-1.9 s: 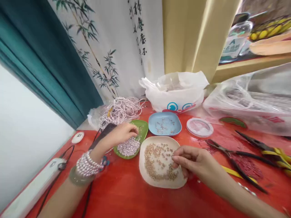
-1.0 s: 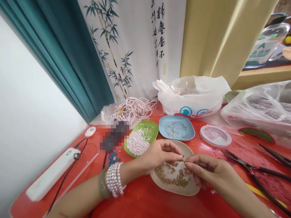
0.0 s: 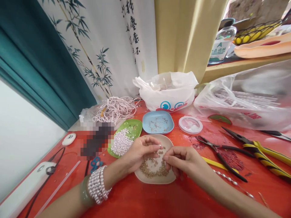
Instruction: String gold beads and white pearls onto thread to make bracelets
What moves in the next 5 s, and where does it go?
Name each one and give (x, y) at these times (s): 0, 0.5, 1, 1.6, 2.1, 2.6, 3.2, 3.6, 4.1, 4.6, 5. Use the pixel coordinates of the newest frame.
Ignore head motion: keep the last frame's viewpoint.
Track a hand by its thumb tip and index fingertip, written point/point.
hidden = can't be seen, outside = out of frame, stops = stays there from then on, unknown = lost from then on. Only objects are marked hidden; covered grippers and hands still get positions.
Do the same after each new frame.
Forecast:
white pearl: (161, 147) (161, 148) (162, 149) (162, 151) (163, 154) (162, 152) (162, 152) (162, 152) (159, 145) (161, 148) (164, 152)
left hand: (162, 147)/(159, 145) (163, 149)/(159, 146) (164, 152)/(160, 146) (163, 153)/(159, 146) (166, 158)/(162, 153) (164, 156)/(160, 151) (164, 155)/(161, 152) (164, 153)/(161, 150) (160, 148)/(156, 144) (161, 150)/(160, 147) (163, 153)/(166, 152)

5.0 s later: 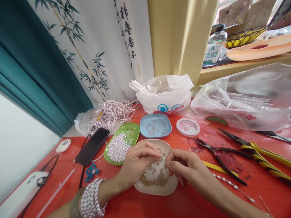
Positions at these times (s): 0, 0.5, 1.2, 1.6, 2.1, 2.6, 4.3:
thread strung with pearls and gold beads: (226, 181) (226, 182) (189, 177) (192, 177) (224, 181) stops
left hand: (160, 158)/(163, 157) (159, 157)/(161, 158) (161, 159)/(164, 155) (164, 171)/(163, 174) (160, 152)/(159, 152) (161, 155)/(160, 153) unknown
right hand: (166, 164)/(168, 170) (164, 162)/(163, 167) (169, 151)/(169, 156) (169, 147)/(171, 152) (168, 163)/(168, 170) (168, 166)/(168, 172) (164, 156)/(165, 163)

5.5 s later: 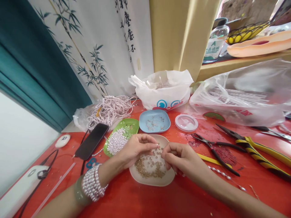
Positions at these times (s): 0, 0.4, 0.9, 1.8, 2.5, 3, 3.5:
thread strung with pearls and gold beads: (220, 172) (218, 172) (215, 171) (187, 174) (184, 199) (195, 209) (199, 209)
left hand: (159, 146)/(156, 145) (161, 151)/(158, 148) (161, 149)/(160, 152) (172, 164)/(172, 162) (178, 172)/(169, 175) (182, 185)/(169, 181) (185, 189)/(174, 186)
right hand: (164, 157)/(164, 160) (163, 155)/(163, 159) (162, 154)/(158, 156) (170, 136)/(172, 141) (175, 130)/(174, 136) unknown

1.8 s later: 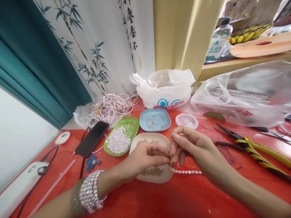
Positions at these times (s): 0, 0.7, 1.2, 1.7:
thread strung with pearls and gold beads: (187, 172) (184, 197) (195, 206) (199, 207)
left hand: (172, 162)/(173, 160) (178, 171)/(169, 173) (182, 183)/(169, 179) (186, 187)/(174, 184)
right hand: (171, 134)/(173, 140) (176, 129)/(175, 135) unknown

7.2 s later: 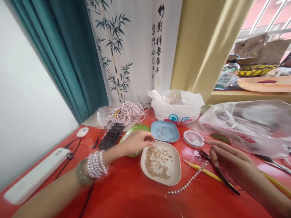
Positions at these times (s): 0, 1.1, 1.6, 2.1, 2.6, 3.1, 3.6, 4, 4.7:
thread strung with pearls and gold beads: (189, 182) (185, 167) (192, 168) (194, 169) (195, 170) (206, 188) (213, 191) stops
left hand: (153, 144)/(155, 144) (170, 154)/(169, 156) (161, 148)/(166, 150) (167, 154)/(168, 157) (167, 152)/(168, 155) (169, 144)/(167, 143) (167, 141)/(165, 140) (168, 141)/(165, 141) (167, 141)/(164, 139)
right hand: (211, 146)/(206, 143) (185, 130)/(185, 134) (178, 135)/(179, 141) (179, 135)/(178, 137) (179, 135)/(178, 136) (173, 149)/(174, 155) (175, 158)/(176, 162) (175, 158)/(175, 162) (175, 155)/(177, 159)

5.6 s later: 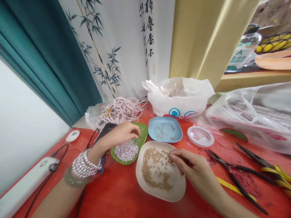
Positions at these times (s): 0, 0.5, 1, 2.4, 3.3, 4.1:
white pearl: hidden hidden (150, 136) (166, 147) (171, 154) hidden
left hand: (139, 137)/(142, 138) (137, 146)/(140, 145) (151, 137)/(151, 138) (165, 149)/(164, 145) (171, 153)/(170, 155) (175, 159)/(180, 160)
right hand: (170, 156)/(169, 162) (170, 156)/(169, 163) (168, 157)/(165, 149) (175, 168)/(174, 172) (174, 154)/(170, 165) (178, 166)/(171, 167)

